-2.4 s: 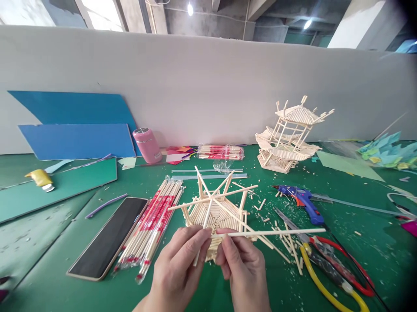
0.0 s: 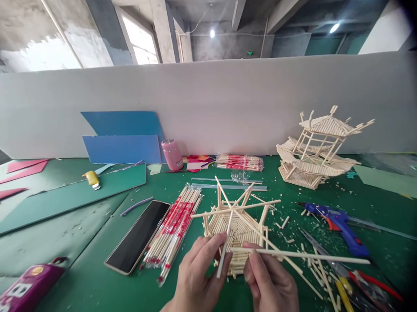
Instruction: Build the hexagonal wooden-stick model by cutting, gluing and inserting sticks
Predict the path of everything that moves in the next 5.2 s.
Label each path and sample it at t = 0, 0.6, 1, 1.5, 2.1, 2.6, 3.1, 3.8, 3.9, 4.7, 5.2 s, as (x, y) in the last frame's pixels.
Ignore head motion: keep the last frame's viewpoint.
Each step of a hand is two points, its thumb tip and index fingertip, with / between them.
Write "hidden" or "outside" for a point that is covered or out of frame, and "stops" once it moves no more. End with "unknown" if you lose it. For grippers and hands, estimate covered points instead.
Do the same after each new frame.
left hand: (224, 255)/(228, 239) (225, 257)/(232, 242) (227, 257)/(230, 242) (225, 254)/(227, 242) (225, 255)/(227, 247) (225, 255)/(227, 248) (225, 256)/(227, 246) (225, 256)/(229, 247) (225, 257)/(228, 248) (226, 260)/(226, 246) (216, 280)/(215, 239)

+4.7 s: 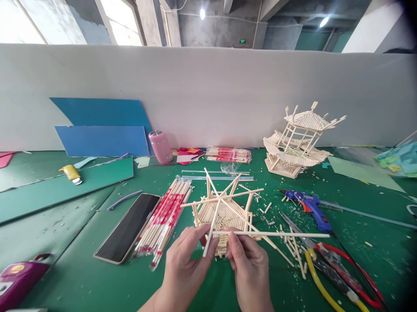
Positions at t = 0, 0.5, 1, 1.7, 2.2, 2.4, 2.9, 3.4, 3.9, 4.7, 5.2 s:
long wooden stick: (270, 234) (271, 231) (273, 232) (277, 224) (273, 228) (271, 229) (275, 231) (272, 230) (273, 234) stops
left hand: (215, 241)/(214, 229) (204, 258)/(203, 224) (213, 216)/(221, 216) (220, 223)/(223, 221) (220, 223)/(225, 221) (220, 222)/(225, 220) (221, 223)/(226, 221) (220, 222)/(225, 222) (218, 219)/(224, 221) stops
right hand: (231, 235)/(221, 242) (232, 233)/(222, 234) (231, 234)/(223, 234) (229, 234)/(220, 238) (230, 235)/(222, 233) (230, 234)/(221, 236) (230, 235)/(221, 239) (228, 233)/(223, 236) stops

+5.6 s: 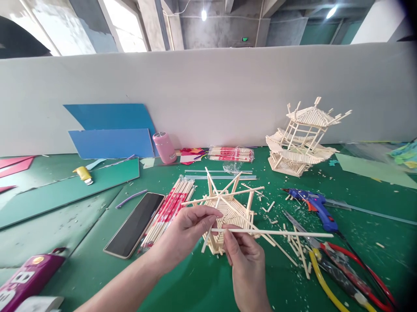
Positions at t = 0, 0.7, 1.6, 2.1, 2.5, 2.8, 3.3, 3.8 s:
left hand: (218, 216)/(224, 217) (218, 216)/(222, 218) (217, 217)/(223, 219) (218, 217)/(223, 218) (215, 216)/(220, 217) (219, 218)/(226, 216) (225, 209)/(227, 221) (247, 235)/(243, 246)
right hand: (227, 230)/(223, 230) (226, 230)/(221, 230) (225, 232)/(221, 229) (225, 232)/(220, 231) (224, 230)/(219, 229) (225, 231)/(220, 229) (224, 232)/(219, 230) (227, 239)/(233, 258)

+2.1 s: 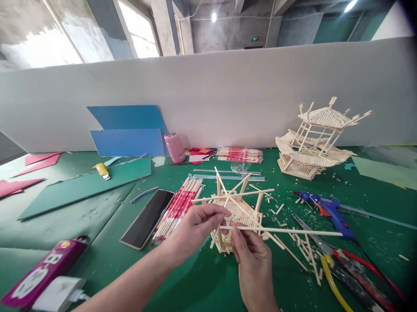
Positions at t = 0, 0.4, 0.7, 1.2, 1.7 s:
left hand: (227, 215)/(232, 217) (224, 214)/(229, 215) (228, 216)/(235, 214) (234, 207)/(236, 219) (256, 234)/(252, 244)
right hand: (233, 230)/(229, 229) (233, 228)/(228, 227) (234, 229)/(229, 227) (233, 230)/(227, 228) (236, 237)/(241, 256)

